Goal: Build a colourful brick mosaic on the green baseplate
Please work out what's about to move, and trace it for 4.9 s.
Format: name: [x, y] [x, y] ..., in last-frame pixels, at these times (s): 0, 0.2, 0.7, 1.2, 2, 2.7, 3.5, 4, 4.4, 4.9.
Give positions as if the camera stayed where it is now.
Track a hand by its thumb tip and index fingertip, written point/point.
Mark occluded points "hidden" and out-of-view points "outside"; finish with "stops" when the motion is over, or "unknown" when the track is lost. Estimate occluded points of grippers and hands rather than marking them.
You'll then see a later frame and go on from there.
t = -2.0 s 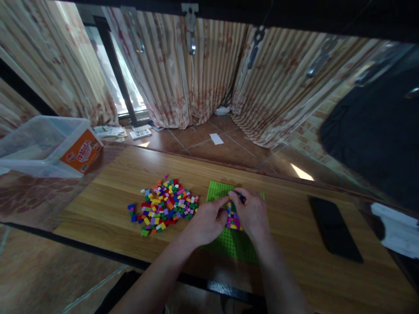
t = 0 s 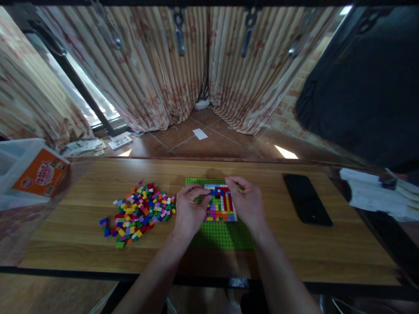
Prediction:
small whitish brick: hidden hidden hidden hidden hidden hidden [191, 202] [207, 190] stops
left hand: [208, 194]/[212, 192] [207, 195]/[210, 192] [208, 195]/[210, 196] [207, 194]/[210, 198] [193, 186]/[196, 190] [176, 216]/[179, 217] [190, 204]/[191, 207] [205, 195]/[210, 196] [206, 194]/[209, 190] [204, 195]/[208, 187]
right hand: [228, 179]/[222, 182] [225, 182]/[220, 182] [220, 186]/[216, 187] [214, 190]/[214, 185] [222, 185]/[219, 181] [232, 179]/[230, 179] [230, 179]/[226, 180] [231, 179]/[227, 179] [233, 179]/[227, 180] [212, 189]/[209, 185]

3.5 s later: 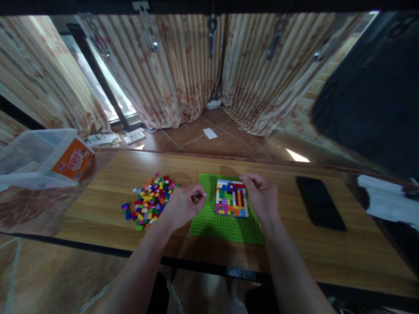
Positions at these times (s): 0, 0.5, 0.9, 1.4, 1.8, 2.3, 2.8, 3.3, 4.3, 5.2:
small whitish brick: [205, 194] [220, 185] [220, 185] [221, 185] hidden hidden hidden hidden hidden hidden
left hand: [204, 197]/[205, 199] [218, 189]/[222, 191] [218, 189]/[221, 186] [217, 190]/[221, 182] [217, 190]/[220, 182] [216, 191]/[220, 179] [182, 187]/[185, 190] [186, 189]/[188, 193] [216, 190]/[219, 183] [214, 189]/[217, 176]
right hand: [243, 176]/[239, 177] [245, 175]/[240, 176] [246, 176]/[240, 177] [225, 184]/[222, 180] [224, 186]/[221, 181] [224, 185]/[224, 173] [239, 179]/[236, 174] [238, 178]/[234, 175] [237, 180]/[233, 176] [222, 185]/[218, 182]

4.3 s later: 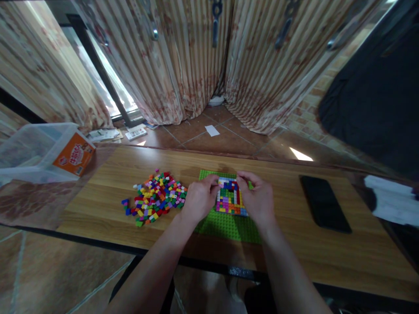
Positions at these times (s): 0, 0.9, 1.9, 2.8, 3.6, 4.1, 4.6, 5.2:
small orange brick: hidden hidden hidden [224, 188] [233, 190] hidden hidden hidden
left hand: [218, 188]/[221, 181] [215, 187]/[219, 173] [184, 199]/[190, 201] [221, 189]/[226, 189] [228, 189]/[231, 190] [228, 190]/[229, 188] [212, 187]/[217, 184] [190, 197]/[196, 199]
right hand: [239, 178]/[235, 174] [223, 183]/[220, 179] [235, 178]/[231, 176] [249, 175]/[244, 173] [247, 178]/[241, 176] [234, 185]/[235, 178] [234, 185]/[234, 179] [245, 178]/[244, 175]

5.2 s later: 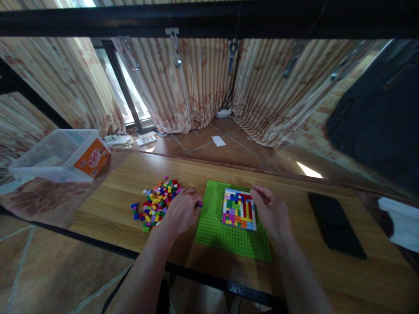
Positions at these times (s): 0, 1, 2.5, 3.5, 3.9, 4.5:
purple brick: [199, 204] [230, 196] [229, 197] hidden hidden hidden
left hand: [197, 206]/[202, 209] [234, 199]/[234, 195] [226, 201]/[231, 199] [230, 199]/[235, 198] stops
right hand: [252, 191]/[251, 187] [236, 198]/[229, 196] [239, 200]/[233, 201] [245, 198]/[239, 198] [251, 194]/[245, 193] [250, 193]/[246, 191]

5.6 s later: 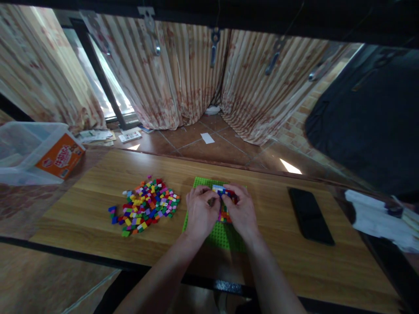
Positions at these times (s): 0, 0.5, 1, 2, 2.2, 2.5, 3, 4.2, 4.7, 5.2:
small pale pink brick: hidden hidden hidden [196, 196] [207, 201] [212, 199] hidden hidden hidden hidden
left hand: [216, 198]/[220, 199] [214, 199]/[218, 198] [198, 196]/[205, 187] [191, 196]/[196, 197] [205, 203]/[211, 202] [208, 202]/[213, 201] [210, 200]/[211, 202] [209, 201]/[212, 194] [210, 200]/[212, 193] [173, 188]/[176, 180]
right hand: [225, 195]/[222, 187] [230, 191]/[231, 181] unknown

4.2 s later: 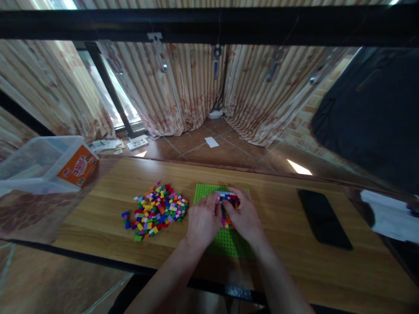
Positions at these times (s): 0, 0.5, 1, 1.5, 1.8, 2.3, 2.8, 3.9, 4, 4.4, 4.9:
yellow brick: hidden hidden hidden hidden hidden [166, 194] [205, 197] [209, 206] [206, 203] [200, 200] [195, 207]
green brick: hidden hidden hidden hidden hidden hidden [209, 198] [235, 189] [246, 186] [250, 194] [243, 196]
left hand: [217, 205]/[220, 198] [218, 204]/[220, 197] [182, 193]/[184, 185] [141, 206]/[145, 202] [147, 204]/[149, 204] [165, 195]/[165, 194] [204, 200]/[203, 190] [212, 204]/[210, 202] [209, 202]/[207, 201] [199, 198]/[201, 198] [198, 198]/[201, 199]
right hand: [226, 200]/[226, 190] [225, 200]/[225, 192] [225, 202]/[228, 194] [231, 203]/[231, 198] [231, 203]/[230, 197] [232, 197]/[231, 192] [206, 203]/[205, 195] [233, 194]/[229, 188] [245, 190]/[240, 183] [247, 195]/[244, 189] [245, 200]/[240, 197]

